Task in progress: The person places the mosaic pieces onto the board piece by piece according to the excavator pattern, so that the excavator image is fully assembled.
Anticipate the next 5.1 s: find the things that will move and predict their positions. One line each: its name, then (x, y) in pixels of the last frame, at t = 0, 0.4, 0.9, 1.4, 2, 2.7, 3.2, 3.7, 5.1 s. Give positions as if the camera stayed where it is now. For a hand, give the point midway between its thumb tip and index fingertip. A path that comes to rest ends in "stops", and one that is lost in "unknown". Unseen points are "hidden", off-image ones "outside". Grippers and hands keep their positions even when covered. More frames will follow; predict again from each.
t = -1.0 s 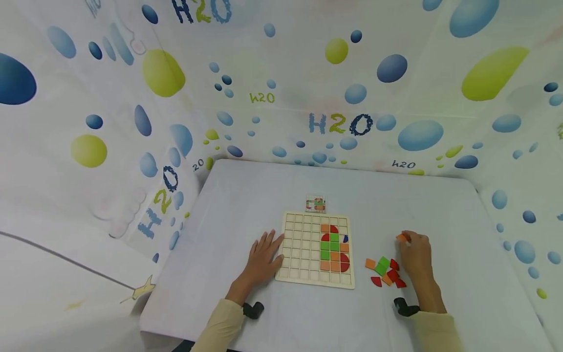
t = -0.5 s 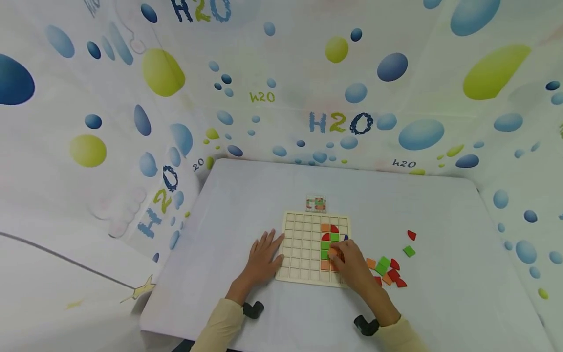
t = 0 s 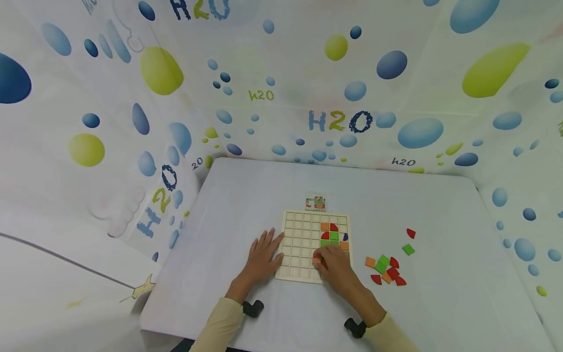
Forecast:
green square tile: (408, 249) (408, 249) (408, 249) (408, 249) (410, 250) (408, 249) (408, 249) (405, 245) (341, 241)
right hand: (306, 261) (305, 264) (306, 266) (313, 260) (396, 241) (401, 249) (402, 249) (397, 244) (331, 248)

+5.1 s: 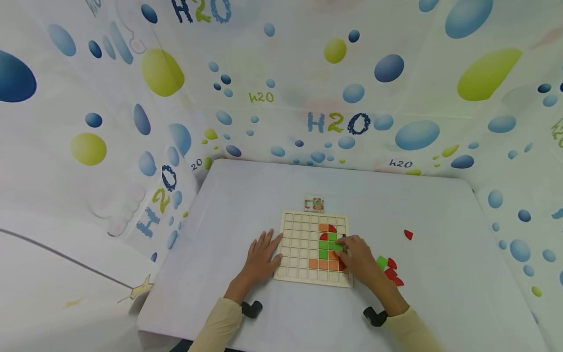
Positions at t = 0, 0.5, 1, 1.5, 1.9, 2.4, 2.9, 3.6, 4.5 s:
green square tile: (340, 242) (319, 254) (315, 254) stops
green square tile: (383, 261) (383, 261) (383, 261) (383, 261) (383, 261) (383, 261) (382, 257) (381, 250) (385, 248)
right hand: (330, 248) (310, 255) (306, 256) (305, 257) (306, 256) (306, 255) (351, 244) (375, 250) (377, 248)

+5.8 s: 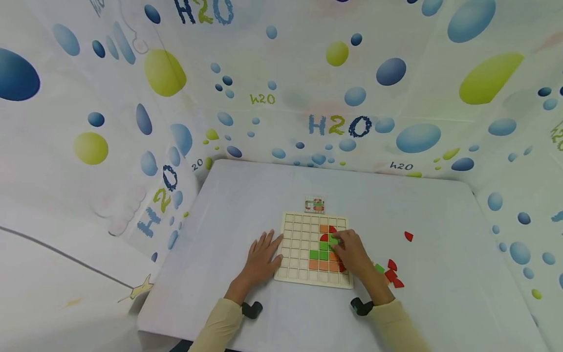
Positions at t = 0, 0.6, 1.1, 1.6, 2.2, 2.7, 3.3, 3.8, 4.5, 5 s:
green square tile: (333, 242) (316, 245) stops
right hand: (326, 241) (308, 249) (306, 250) (306, 249) (306, 248) (306, 248) (345, 234) (401, 235) (399, 239) (398, 239)

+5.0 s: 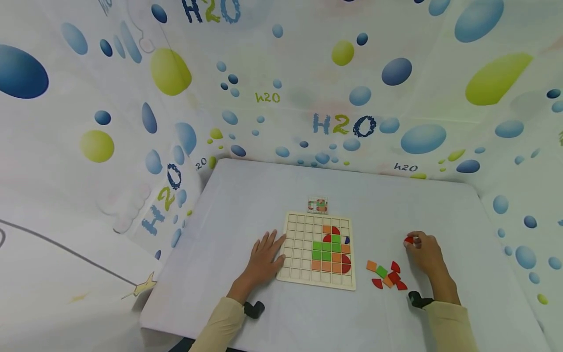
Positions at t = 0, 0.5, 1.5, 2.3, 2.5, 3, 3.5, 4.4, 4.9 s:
right hand: (401, 241) (402, 242) (402, 242) (403, 242) (403, 242) (403, 243) (391, 249) (365, 267) (336, 261)

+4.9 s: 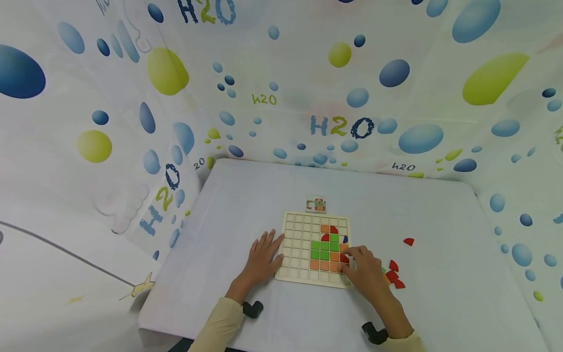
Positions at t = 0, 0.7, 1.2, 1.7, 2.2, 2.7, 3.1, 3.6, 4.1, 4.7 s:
orange square tile: (314, 264) (314, 264) (314, 265) (314, 265) (313, 264) (324, 261) (365, 244) stops
right hand: (334, 260) (318, 264) (305, 266) (304, 265) (304, 266) (316, 258) (356, 243) (360, 242) (322, 247) (305, 257)

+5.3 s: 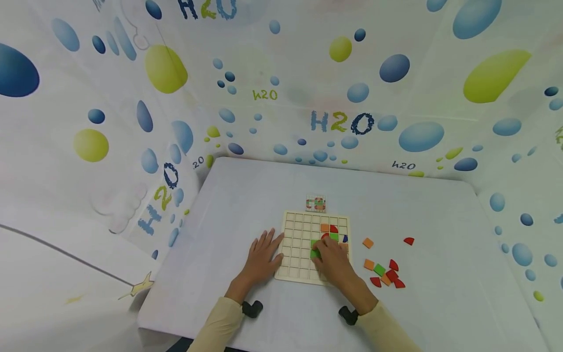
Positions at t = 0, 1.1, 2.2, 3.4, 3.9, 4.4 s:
green square tile: (315, 253) (378, 235) stops
red quarter-circle tile: (408, 241) (408, 241) (407, 243) (410, 244) (383, 241) (317, 259)
right hand: (306, 255) (370, 235) (400, 243) (402, 247) (374, 243) (309, 260)

